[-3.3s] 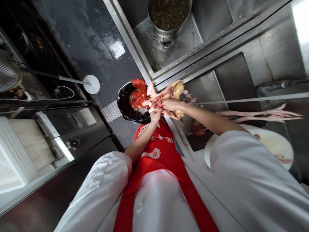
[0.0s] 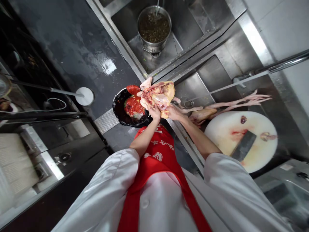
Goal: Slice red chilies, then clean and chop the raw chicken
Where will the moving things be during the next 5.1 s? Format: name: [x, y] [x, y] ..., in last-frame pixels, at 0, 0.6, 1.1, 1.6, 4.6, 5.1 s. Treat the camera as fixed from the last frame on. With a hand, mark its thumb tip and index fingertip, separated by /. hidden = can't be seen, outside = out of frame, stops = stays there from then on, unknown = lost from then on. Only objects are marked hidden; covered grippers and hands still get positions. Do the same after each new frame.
left hand: [156, 104]/[151, 102] [159, 102]/[155, 101] [157, 101]/[155, 100] [157, 101]/[154, 100] [164, 114]/[160, 104] [165, 108]/[167, 105]
right hand: [166, 113]/[165, 114] [163, 115]/[163, 112] [162, 116]/[163, 117] [162, 115]/[164, 117] [171, 107]/[171, 108] [218, 139]/[222, 136]

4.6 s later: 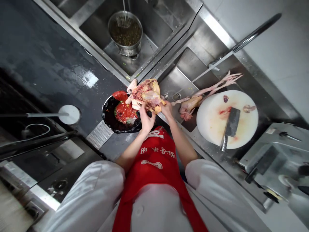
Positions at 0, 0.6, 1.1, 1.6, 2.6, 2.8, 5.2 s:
split raw chicken carcass: [146, 95] [147, 92] [147, 93] [148, 94] [152, 94] [155, 91] [149, 99]
steel cleaver: [233, 122] [233, 122] [237, 120] [169, 93] [156, 92] [166, 106] [217, 121]
left hand: [155, 111]/[149, 102] [155, 105]/[156, 102] unknown
right hand: [161, 103]/[160, 104] [209, 122]/[212, 118] [227, 137]/[234, 133] [177, 103]/[176, 103] [165, 103]/[169, 105] [171, 110]/[174, 111] [217, 134]/[216, 139]

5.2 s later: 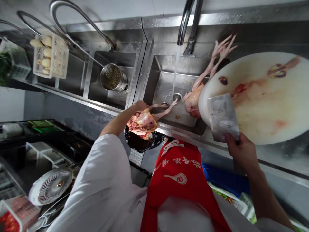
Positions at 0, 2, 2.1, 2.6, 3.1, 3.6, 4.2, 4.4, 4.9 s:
split raw chicken carcass: [143, 122] [274, 115] [265, 115] [277, 113] [278, 114] [266, 117] [278, 112] [276, 113] [277, 115]
steel cleaver: [223, 117] outside outside [268, 117] [271, 123] outside [264, 132] [240, 140] [230, 142]
left hand: [145, 109]/[147, 106] [242, 123]/[242, 123] [240, 123]/[243, 123] [238, 123]/[246, 125] [242, 125]/[248, 126] [236, 137]/[245, 132] [228, 133]/[233, 133] [227, 133]/[233, 131] [227, 133]/[229, 131]
right hand: [227, 136]/[231, 141] outside outside [289, 133]/[288, 135] [289, 133]/[292, 136] outside/[305, 153] [248, 150]/[243, 149] [232, 155]/[228, 155] [223, 156]/[221, 156]

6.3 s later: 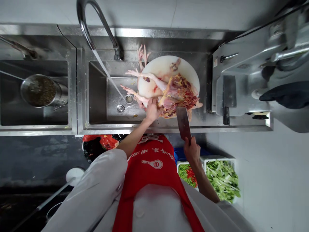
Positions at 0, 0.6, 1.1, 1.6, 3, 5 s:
steel cleaver: [183, 122] [175, 108] [164, 115] [164, 110] [199, 126] [205, 133]
yellow piece of chicken fat: hidden [155, 107] [155, 111] [158, 113] [106, 152] hidden
left hand: [162, 106]/[159, 101] [161, 109]/[158, 108] [160, 112]/[157, 112] [160, 116]/[158, 118] [102, 147]/[98, 149] [196, 93]/[197, 92]
right hand: [187, 139]/[186, 141] [178, 125]/[178, 125] [168, 125]/[169, 125] [166, 126]/[168, 126] [199, 140]/[198, 142] [200, 146]/[199, 148]

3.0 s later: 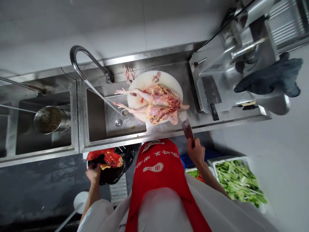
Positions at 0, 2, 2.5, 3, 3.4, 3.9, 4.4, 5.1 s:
split raw chicken carcass: [162, 104] [162, 105] [163, 102] [153, 94] [152, 103] [152, 106] [150, 108] [153, 107]
steel cleaver: [186, 127] [197, 133] [202, 132] [200, 124] [206, 114] [176, 97] [160, 107] [181, 120]
left hand: [100, 161]/[96, 164] [177, 97]/[178, 96] [176, 113]/[178, 109] [161, 107]/[165, 108] [168, 111]/[168, 105] [166, 118]/[168, 117] [168, 118]/[168, 121] [167, 120]/[166, 120]
right hand: [189, 140]/[190, 143] [194, 147]/[193, 149] [198, 146]/[198, 148] [199, 138]/[198, 139] [207, 130]/[207, 131] [186, 110]/[186, 110] [176, 116]/[175, 114] [195, 128]/[195, 128]

